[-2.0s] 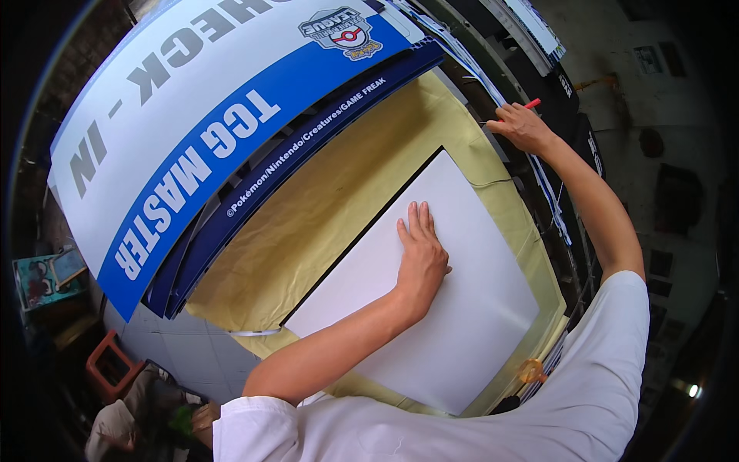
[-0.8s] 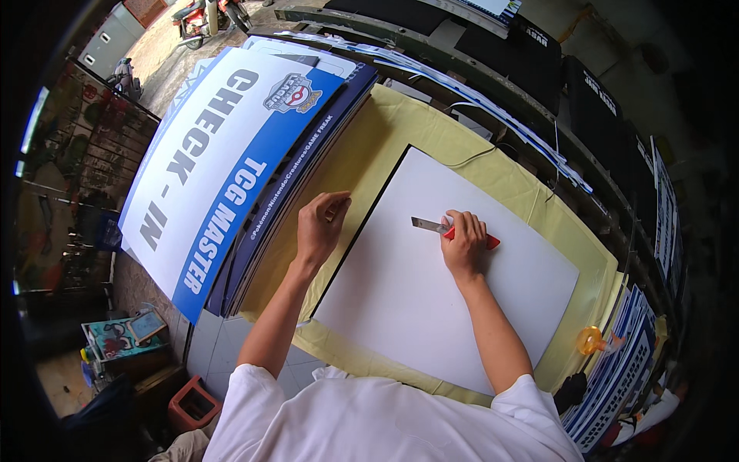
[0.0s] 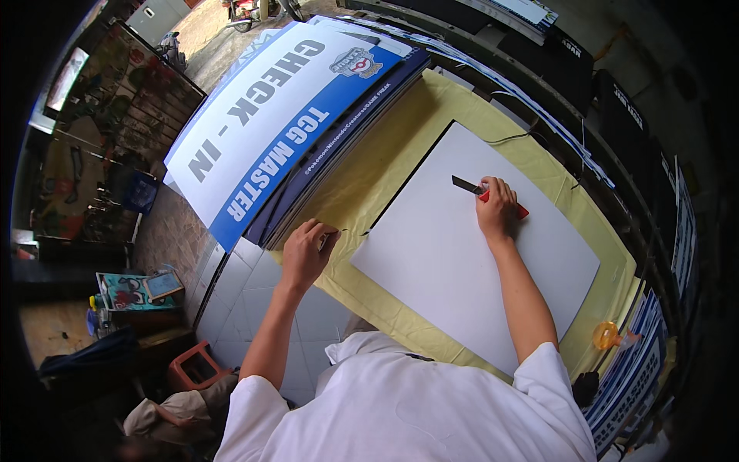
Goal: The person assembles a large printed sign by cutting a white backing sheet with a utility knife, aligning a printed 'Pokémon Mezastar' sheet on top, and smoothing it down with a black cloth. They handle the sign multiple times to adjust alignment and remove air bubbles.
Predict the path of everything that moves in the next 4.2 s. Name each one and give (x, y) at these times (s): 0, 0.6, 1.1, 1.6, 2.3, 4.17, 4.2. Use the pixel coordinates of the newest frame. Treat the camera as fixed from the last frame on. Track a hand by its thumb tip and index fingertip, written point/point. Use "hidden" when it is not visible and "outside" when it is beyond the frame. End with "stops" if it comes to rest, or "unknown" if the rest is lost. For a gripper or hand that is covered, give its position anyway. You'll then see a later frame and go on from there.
thin black-and-white trim strips: (372, 226) (356, 93) outside outside (462, 50) (450, 104) (446, 102)
left hand: (337, 234)/(332, 234) (364, 90)/(360, 91) outside outside (485, 29)/(478, 47) (454, 79)/(456, 83) (450, 76)/(452, 81)
right hand: (481, 186)/(485, 182) (476, 186)/(481, 180) (477, 189)/(482, 184) (475, 191)/(480, 186) (479, 191)/(483, 188) (453, 200)/(482, 181) (451, 203)/(481, 181)

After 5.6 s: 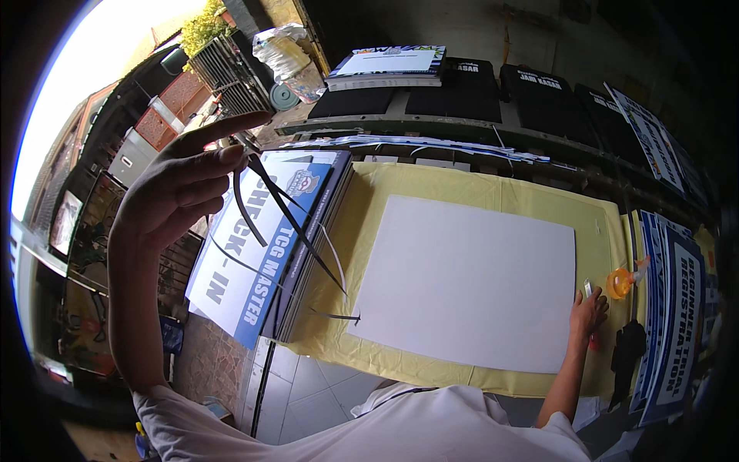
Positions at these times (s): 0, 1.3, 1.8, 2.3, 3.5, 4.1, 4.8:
thin black-and-white trim strips: (271, 191) (324, 262) (301, 159) (331, 155) (353, 162) (316, 151) (201, 176)
left hand: (228, 152)/(253, 123) (261, 242)/(259, 238) (278, 141)/(275, 142) (327, 140)/(325, 140) (355, 108)/(353, 125) (300, 88)/(311, 93) (162, 63)/(180, 52)
right hand: (583, 294)/(597, 291) (573, 246)/(573, 239) (552, 166)/(557, 163) (513, 132)/(509, 129) (487, 144)/(488, 126) (326, 171)/(323, 153) (333, 157)/(336, 160)

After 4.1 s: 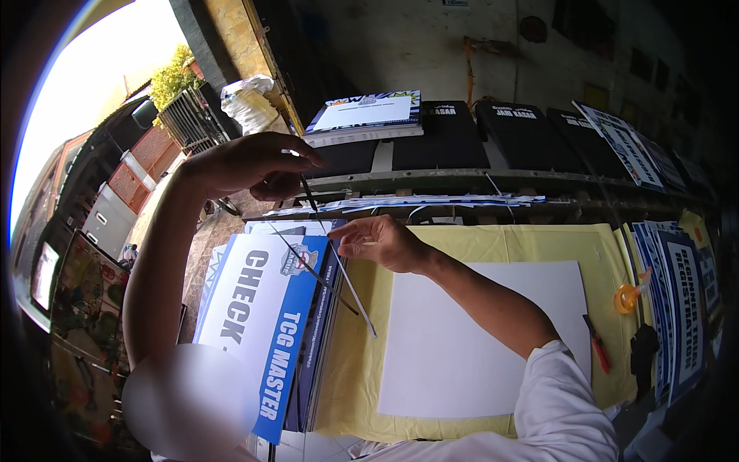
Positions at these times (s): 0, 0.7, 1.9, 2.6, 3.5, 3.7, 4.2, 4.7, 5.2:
thin black-and-white trim strips: (328, 237) (195, 275) (412, 222) (445, 177) (436, 205) (446, 193) (446, 175) (402, 211) (377, 252)
left hand: (307, 162)/(318, 167) (130, 121)/(153, 106) (299, 292)/(294, 295) (342, 179)/(339, 185) (453, 201)/(446, 180) (458, 211)/(452, 206) (386, 196)/(383, 201) (395, 207)/(385, 210) (374, 193)/(376, 184)
right hand: (340, 258)/(330, 234) (347, 242)/(347, 242) (559, 133)/(548, 133) (545, 180)/(541, 185) (469, 187)/(465, 180) (471, 163)/(464, 150) (524, 155)/(525, 152) (495, 200)/(504, 194) (452, 186)/(452, 176)

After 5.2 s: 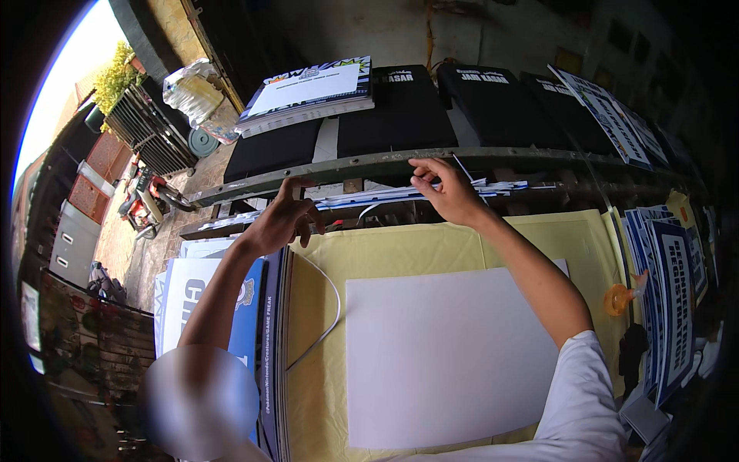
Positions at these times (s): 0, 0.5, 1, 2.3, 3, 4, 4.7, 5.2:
red utility knife: (584, 347) (584, 347) (584, 347) (584, 347) (584, 347) (590, 355) (596, 349) (600, 352)
Pokémon Mezastar sign with white back: (460, 358) (460, 358) (460, 358) (460, 358) (460, 358) (479, 378) (506, 400) (466, 384)
thin black-and-white trim strips: (323, 275) (299, 319) (338, 310) (406, 192) (400, 207) stops
left hand: (308, 205)/(311, 189) (306, 265)/(317, 227) (300, 357)/(319, 355) (304, 198)/(280, 183) (350, 391)/(323, 376) (304, 385)/(304, 374) (247, 425)/(240, 412) (313, 425)/(311, 418)
right hand: (412, 182)/(412, 167) (338, 264)/(345, 261) unknown

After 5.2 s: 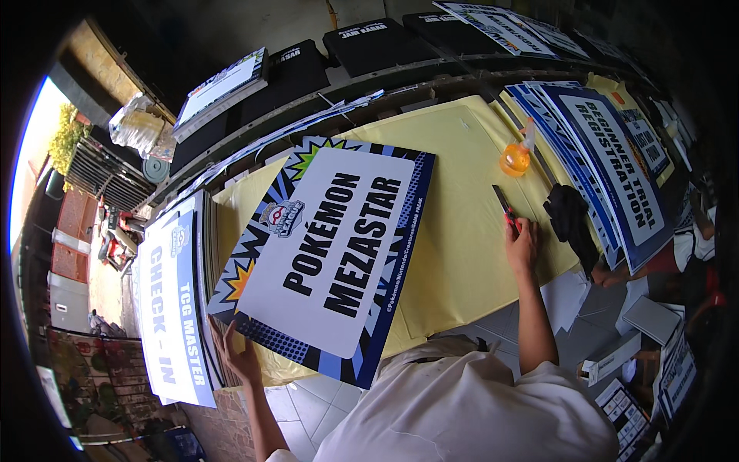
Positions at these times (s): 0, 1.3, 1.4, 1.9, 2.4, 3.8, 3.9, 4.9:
Pokémon Mezastar sign with white back: (330, 252) (353, 265) (352, 266) (350, 264) (354, 257) (349, 252) stops
left hand: (244, 338)/(233, 323) (262, 312)/(262, 307) (259, 309)/(261, 304) (255, 306)/(259, 300) (257, 306)/(252, 302) stops

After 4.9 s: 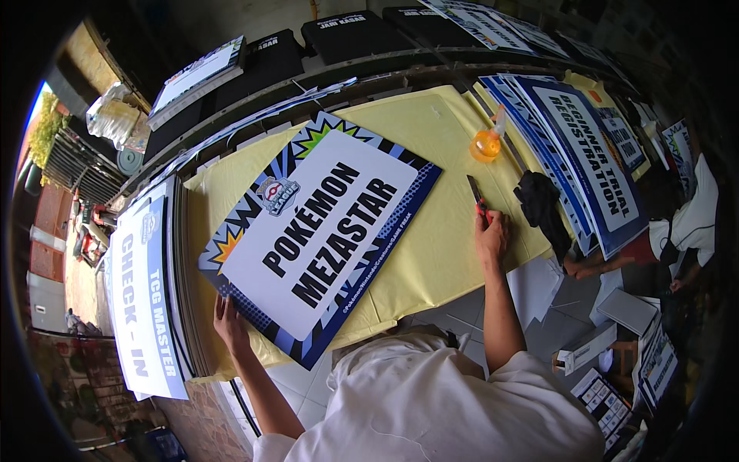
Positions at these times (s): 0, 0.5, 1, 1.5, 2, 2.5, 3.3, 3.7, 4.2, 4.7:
Pokémon Mezastar sign with white back: (323, 233) (323, 234) (323, 231) (320, 235) (328, 222) (355, 214) (355, 246) (351, 254) (339, 253) (293, 168)
left hand: (228, 297)/(221, 288) (229, 299)/(222, 289) (230, 299)/(224, 291) (229, 306)/(222, 297) (222, 303)/(210, 300) (448, 138)/(473, 71) (491, 152)/(488, 127) (490, 157)/(486, 132) (484, 150)/(476, 128) outside
right hand: (477, 215)/(489, 214) (420, 210)/(441, 183) (414, 196)/(440, 170) (437, 185)/(456, 177) (446, 177)/(448, 170) (472, 216)/(476, 195) (465, 237)/(524, 174) (487, 239)/(526, 173) (531, 173)/(500, 162) (478, 222)/(492, 218)

